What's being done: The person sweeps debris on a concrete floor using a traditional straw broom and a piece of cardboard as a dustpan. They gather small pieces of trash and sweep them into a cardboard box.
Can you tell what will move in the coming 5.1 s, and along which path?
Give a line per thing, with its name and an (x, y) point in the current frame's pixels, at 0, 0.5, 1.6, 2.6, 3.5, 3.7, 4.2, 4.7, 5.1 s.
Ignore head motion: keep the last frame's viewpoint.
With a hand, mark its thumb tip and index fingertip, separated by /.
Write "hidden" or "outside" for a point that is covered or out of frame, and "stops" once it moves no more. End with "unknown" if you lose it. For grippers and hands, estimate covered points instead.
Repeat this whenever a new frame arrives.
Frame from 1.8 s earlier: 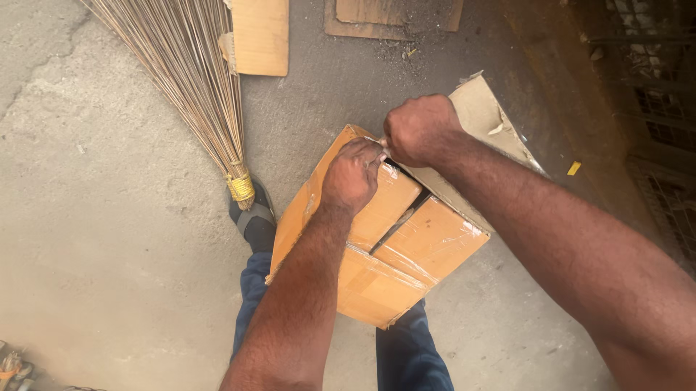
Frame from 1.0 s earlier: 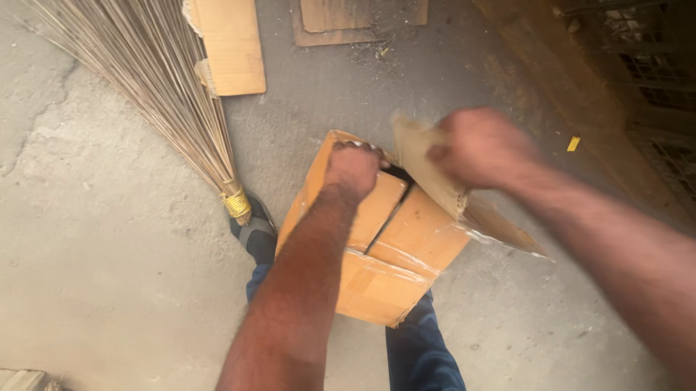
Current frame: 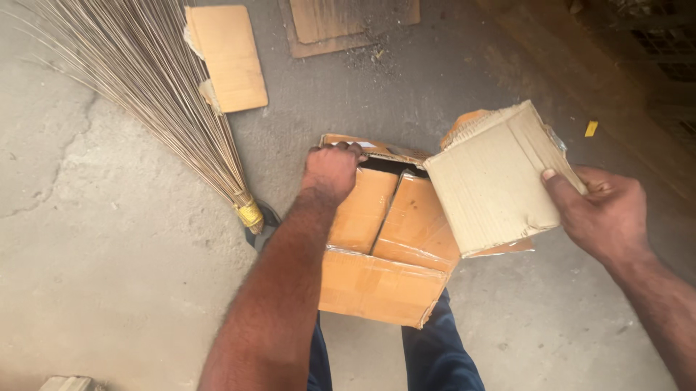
orange cardboard box: (381, 234) (358, 230) (378, 229) (365, 219) (371, 217) (366, 220) (391, 208) stops
large torn cardboard flap: (495, 179) (435, 204) (476, 139) (390, 129) (629, 120) (609, 153) (329, 246) (313, 251) (314, 238)
left hand: (356, 158)/(354, 152) (398, 177)/(397, 170) (402, 183)/(392, 178) (386, 154)/(385, 155) (384, 148)/(374, 142) (388, 151)/(378, 137) (242, 204)/(312, 190) (220, 243)/(300, 217) (305, 249)/(292, 227)
right hand: (552, 177)/(557, 179) (407, 259)/(425, 193) (513, 144)/(523, 148) (395, 162)/(408, 130) (546, 153)/(543, 151) (571, 178)/(565, 174) (410, 259)/(393, 246) (342, 252)/(352, 204) (332, 230)/(343, 202)

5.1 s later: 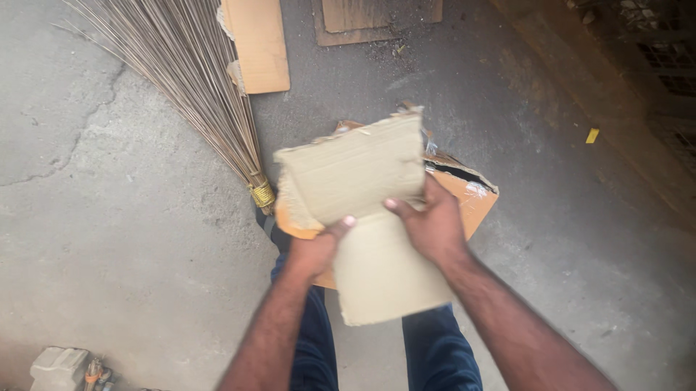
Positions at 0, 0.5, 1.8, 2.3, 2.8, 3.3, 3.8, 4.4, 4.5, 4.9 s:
orange cardboard box: (462, 201) (420, 216) (499, 126) (508, 127) (545, 122) (508, 118) (507, 168) (524, 169) (521, 172) (496, 173)
large torn cardboard flap: (364, 212) (253, 207) (241, 185) (267, 184) (391, 201) (396, 184) (384, 185) (375, 180) (387, 192) (380, 185)
left hand: (353, 222)/(337, 201) (261, 229)/(237, 213) (243, 219)/(220, 196) (273, 213)/(255, 193) (367, 226)/(362, 202) (386, 206)/(375, 206) (376, 207)/(368, 205) (370, 191)/(355, 181) (364, 189)/(355, 181) (359, 185)/(356, 175)
right hand: (388, 204)/(399, 179) (388, 228)/(393, 226) (347, 167)/(389, 89) (433, 100)/(417, 32) (422, 82)/(427, 65) (499, 55)/(503, 6) (503, 96)/(496, 83) (477, 243)/(501, 219) (490, 265)/(509, 253) (492, 315)/(498, 297)

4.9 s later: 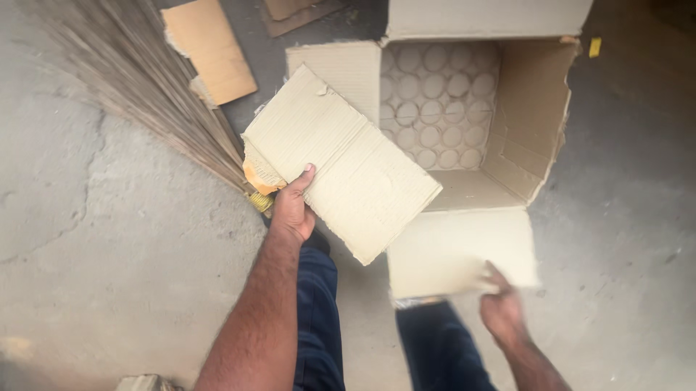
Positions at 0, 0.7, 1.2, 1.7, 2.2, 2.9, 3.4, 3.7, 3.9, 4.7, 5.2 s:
orange cardboard box: (468, 130) (430, 107) (495, 129) (448, 101) stops
large torn cardboard flap: (339, 163) (324, 120) (241, 155) (133, 164) (132, 152) (99, 154) (70, 168) (16, 120) outside outside outside
straw broom: (163, 87) (163, 87) (163, 87) (163, 87) (163, 87) (163, 87) (116, 8) outside outside outside (185, 18)
small orange cardboard piece: (209, 51) (209, 51) (209, 51) (209, 51) outside (356, 41) (445, 81) (445, 81) (445, 81) (445, 81) hidden
left hand: (313, 165)/(315, 157) (314, 148)/(313, 143) (220, 162)/(220, 160) (118, 170)/(121, 179) (112, 157)/(116, 162) (101, 164)/(106, 176) (70, 177)/(74, 183) (20, 134)/(22, 139) outside outside outside
right hand: (486, 284)/(492, 264) (418, 192)/(420, 187) (455, 200)/(423, 196) (241, 78)/(240, 91) (258, 53)/(264, 44) (208, 129)/(236, 100) (216, 124)/(240, 102) (250, 168)/(284, 148) (261, 203)/(307, 175) (150, 168)/(230, 165) (134, 117)/(159, 138)

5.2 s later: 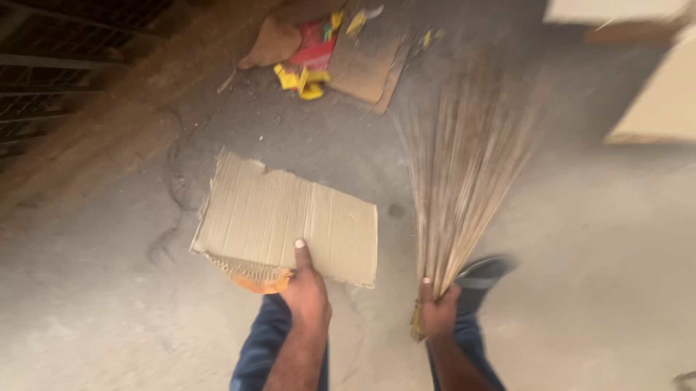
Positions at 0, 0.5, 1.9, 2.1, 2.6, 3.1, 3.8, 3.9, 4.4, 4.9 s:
large torn cardboard flap: (288, 226) (278, 221) (289, 218) (288, 216) (289, 213) (284, 212) (287, 220) (285, 223) (290, 212) (259, 208)
straw broom: (462, 190) (407, 135) stops
narrow brown cardboard strip: (367, 60) (367, 60) (361, 54) (360, 63) (342, 73) (397, 108) (612, 47) (630, 54) (404, 90) (268, 84)
dusty brown cardboard piece: (391, 81) (391, 81) (400, 56) (411, 45) (355, 148) (394, 199) (581, 71) (603, 67) hidden hidden
left hand: (303, 241)/(290, 233) (287, 235)/(280, 230) (295, 232)/(293, 230) (294, 230)/(293, 228) (293, 228)/(288, 232) (291, 228)/(284, 228) (294, 235)/(287, 233) stops
right hand: (428, 275)/(442, 275) (375, 124)/(395, 128) (374, 120)/(393, 111) (376, 118)/(394, 105) (375, 125)/(391, 118) (423, 182)/(432, 171) (625, 97)/(611, 90) (653, 78)/(632, 70) (462, 198)/(463, 200) (348, 257)/(344, 245)

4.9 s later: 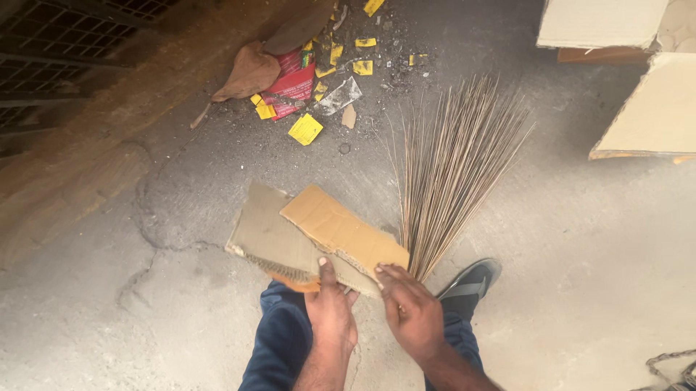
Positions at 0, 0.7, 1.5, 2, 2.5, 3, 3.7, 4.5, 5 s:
large torn cardboard flap: (277, 237) (308, 237) (295, 238) (260, 227) (201, 153) (219, 114) (213, 130) (164, 211) (235, 170)
straw broom: (446, 185) (446, 185) (484, 175) (396, 197) (456, 103) (454, 106) (460, 135) (446, 109) (442, 105)
narrow brown cardboard strip: (346, 231) (583, 235) (578, 180) stops
left hand: (325, 262)/(323, 259) (316, 264)/(308, 256) (308, 262)/(299, 256) (271, 245)/(263, 242) (198, 173)/(190, 171) (209, 138)/(201, 144) (213, 151)/(201, 151) (162, 216)/(150, 219) (238, 183)/(234, 196)
right hand: (388, 283)/(380, 271) (566, 278)/(564, 286) (425, 272)/(463, 259) (416, 312)/(444, 254) (479, 203)/(510, 131) (477, 206)/(495, 141) (504, 243)/(527, 175) (489, 215)/(506, 146) (487, 211)/(511, 144)

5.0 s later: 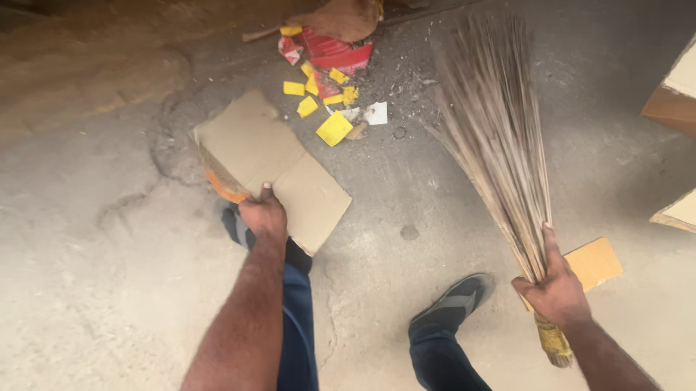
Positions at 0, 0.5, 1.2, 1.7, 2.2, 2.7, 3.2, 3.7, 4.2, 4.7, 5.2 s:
large torn cardboard flap: (272, 168) (288, 99) (286, 88) (335, 87) (463, 80) (579, 152) outside outside (681, 169) (411, 272) (327, 253)
straw broom: (506, 168) (554, 145) (407, 167) (479, 195) (604, 234) (681, 318) outside outside outside outside (468, 185)
red wrapper: (335, 56) (335, 56) (322, 44) (396, 56) (607, 66) outside outside outside outside outside hidden
large yellow paper tag: (334, 128) (334, 128) (331, 145) (379, 198) (478, 227) (559, 297) outside outside stops
left hand: (271, 182)/(262, 193) (279, 109)/(264, 108) (290, 105)/(282, 109) (332, 118)/(322, 114) (441, 121)/(422, 109) (562, 187)/(549, 169) outside outside (680, 169)/(657, 149) (402, 278)/(394, 258) (323, 259)/(327, 254)
right hand: (514, 281)/(553, 223) (522, 250)/(579, 207) (459, 263)/(460, 214) (531, 321)/(549, 268) outside/(676, 346) outside outside outside outside outside (450, 219)/(475, 215)

